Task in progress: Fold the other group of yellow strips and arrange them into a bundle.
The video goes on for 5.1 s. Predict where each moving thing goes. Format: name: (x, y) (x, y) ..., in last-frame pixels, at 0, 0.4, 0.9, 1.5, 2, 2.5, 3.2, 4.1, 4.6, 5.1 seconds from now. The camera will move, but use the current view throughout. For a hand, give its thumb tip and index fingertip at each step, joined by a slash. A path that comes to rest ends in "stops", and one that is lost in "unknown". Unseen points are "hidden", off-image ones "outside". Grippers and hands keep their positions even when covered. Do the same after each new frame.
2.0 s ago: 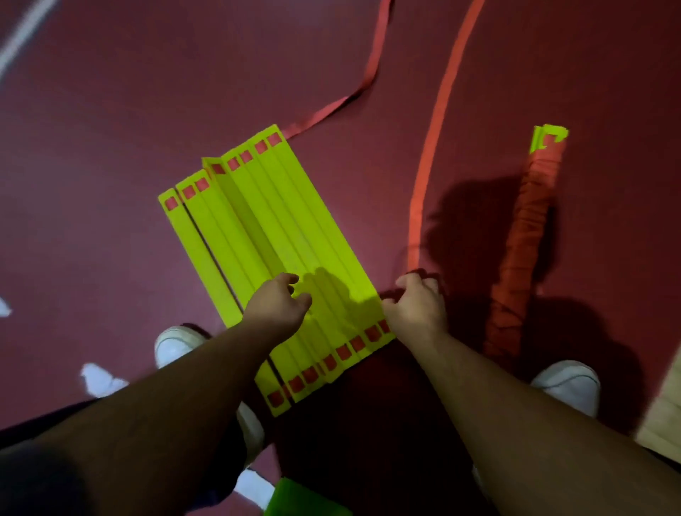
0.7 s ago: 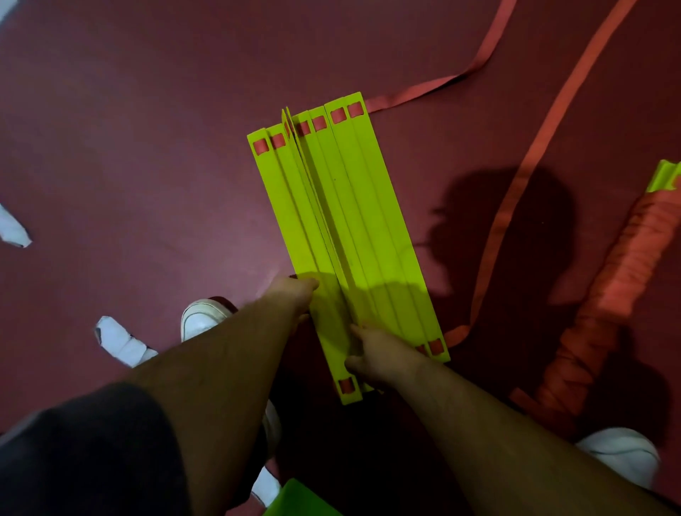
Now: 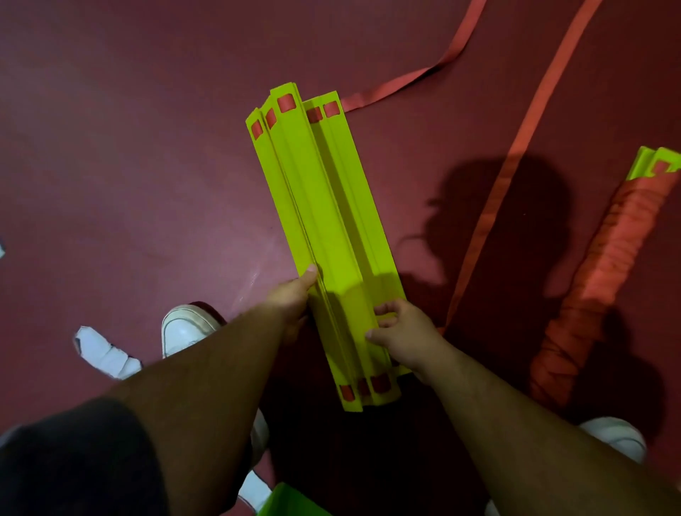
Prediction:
group of yellow strips: (330, 247) (327, 255) (345, 237) hidden hidden hidden hidden hidden hidden hidden
left hand: (318, 265)/(319, 287) (326, 264)/(330, 279) (349, 231)/(349, 254) unknown
right hand: (364, 340)/(372, 316) (366, 329)/(366, 313) (428, 299)/(428, 317) unknown

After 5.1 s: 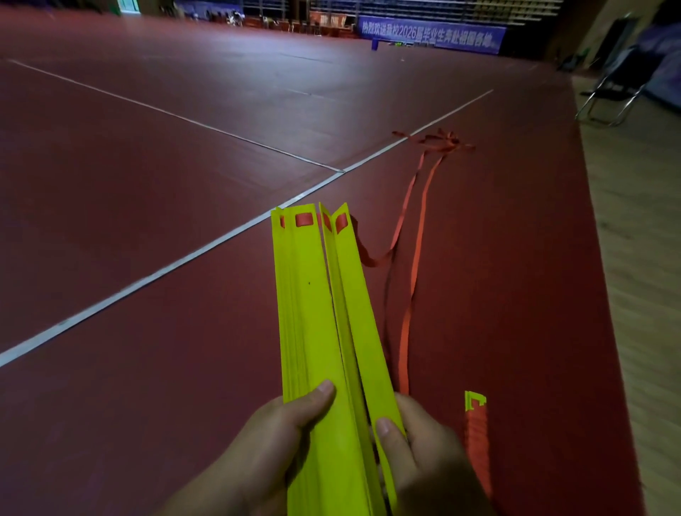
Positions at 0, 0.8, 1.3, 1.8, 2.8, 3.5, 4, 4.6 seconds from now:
group of yellow strips: (332, 383) (310, 358) (296, 342) (275, 353) (278, 368) (288, 361) (303, 364) (304, 365)

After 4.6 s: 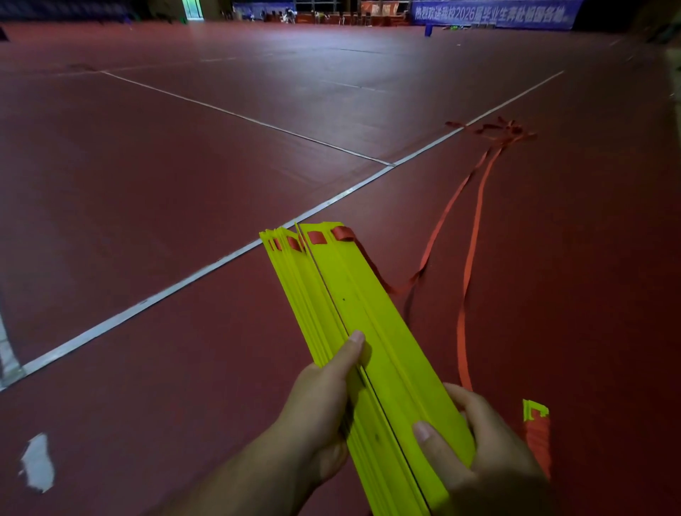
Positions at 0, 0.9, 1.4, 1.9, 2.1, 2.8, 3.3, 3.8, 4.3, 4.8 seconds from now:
group of yellow strips: (372, 356) (365, 361) (379, 368) (386, 371) (382, 368) (398, 357) (399, 361) (386, 358) (394, 361) (371, 366)
left hand: (371, 335)/(388, 353) (355, 318)/(388, 358) (363, 325)/(399, 358) (379, 324)/(416, 368) (375, 324)/(421, 364) (379, 342)/(384, 351) (395, 355)/(403, 359) (378, 358)/(369, 371) (384, 322)/(422, 348) (372, 330)/(394, 356)
right hand: (422, 448)/(428, 385) (403, 487)/(392, 400) unknown

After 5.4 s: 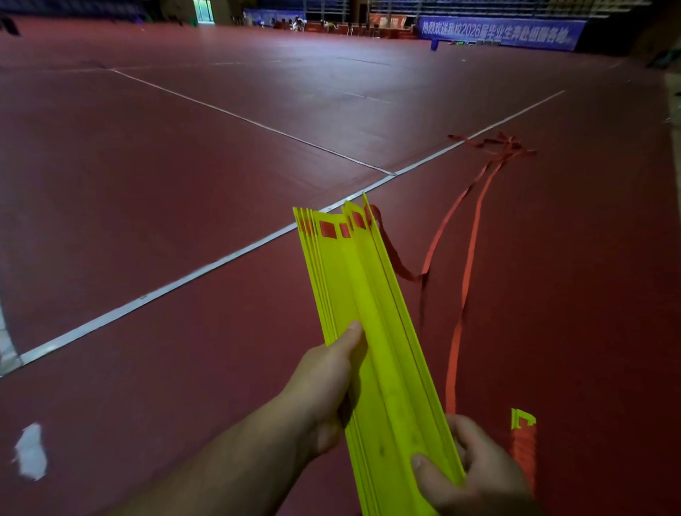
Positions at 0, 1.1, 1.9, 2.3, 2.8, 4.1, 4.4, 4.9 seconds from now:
group of yellow strips: (383, 356) (394, 357) (405, 355) (415, 351) (418, 353) (444, 362) (430, 364) (402, 370)
left hand: (366, 328)/(382, 350) (374, 318)/(386, 348) (386, 327)/(399, 333) (385, 327)/(415, 332) (395, 343)/(407, 344) (411, 331)/(418, 336) (441, 364)/(416, 346) (406, 359)/(395, 365)
right hand: (408, 470)/(413, 434) (405, 445)/(408, 432) (394, 474)/(386, 394) (392, 462)/(378, 373) (400, 487)/(398, 406) outside/(434, 420) (444, 497)/(427, 407) (442, 455)/(437, 447)

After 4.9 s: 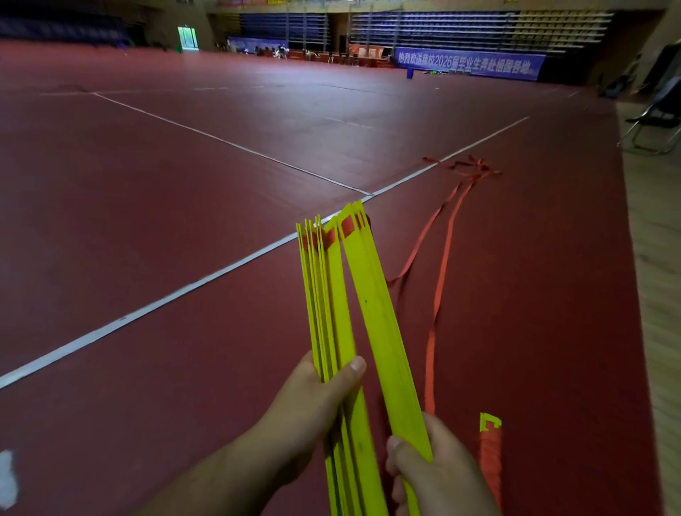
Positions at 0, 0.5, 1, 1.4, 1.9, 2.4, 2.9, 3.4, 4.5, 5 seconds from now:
group of yellow strips: (356, 367) (355, 367) (352, 357) (355, 358) (360, 361) (361, 358) (357, 361) (357, 362) (341, 358) (329, 354)
left hand: (359, 357)/(352, 363) (330, 349)/(342, 360) (320, 337)/(332, 341) (322, 337)/(335, 339) (324, 329)/(326, 339) (337, 360)/(349, 371) (354, 369)/(365, 360) (359, 353)/(365, 369) (340, 349)/(368, 368) (352, 348)/(360, 359)
right hand: (389, 437)/(384, 430) (405, 417)/(402, 421) (376, 414)/(387, 405) (409, 393)/(401, 399) (410, 415)/(397, 408) (403, 423)/(388, 408) (386, 418)/(379, 408) (387, 419)/(373, 411) (376, 408)/(366, 410) unknown

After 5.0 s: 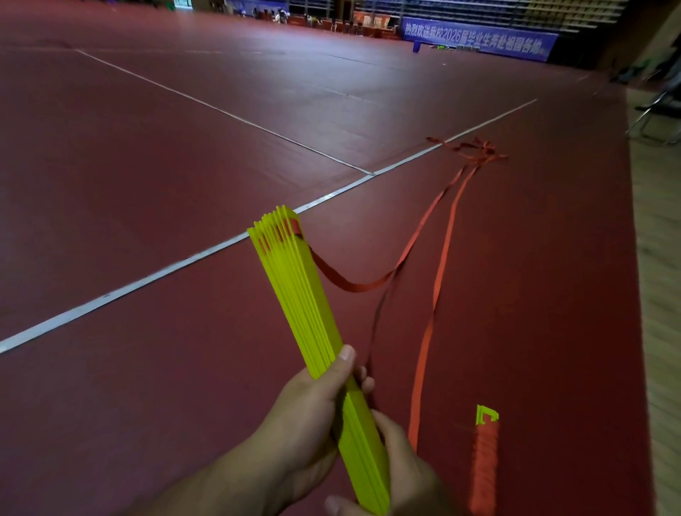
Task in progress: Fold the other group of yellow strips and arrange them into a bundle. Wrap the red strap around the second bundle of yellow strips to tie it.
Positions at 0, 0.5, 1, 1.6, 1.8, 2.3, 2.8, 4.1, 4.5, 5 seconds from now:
group of yellow strips: (330, 356) (309, 346) (311, 332) (519, 395) (535, 403) (515, 415) (403, 473) (410, 443) (407, 451) (488, 433)
red strap: (436, 293) (436, 293) (436, 293) (436, 293) (431, 425) (356, 455) (353, 387) (348, 376) (386, 495) (446, 425)
red strap: (414, 238) (414, 238) (414, 238) (414, 238) (414, 238) (414, 238) (414, 238) (414, 238) (308, 298) (372, 378)
left hand: (357, 352)/(365, 362) (340, 324)/(333, 337) (339, 306)/(340, 321) outside outside (366, 509)/(356, 491) (362, 413)/(336, 392) (368, 394)/(371, 384) (333, 313)/(308, 270) (371, 351)/(375, 373)

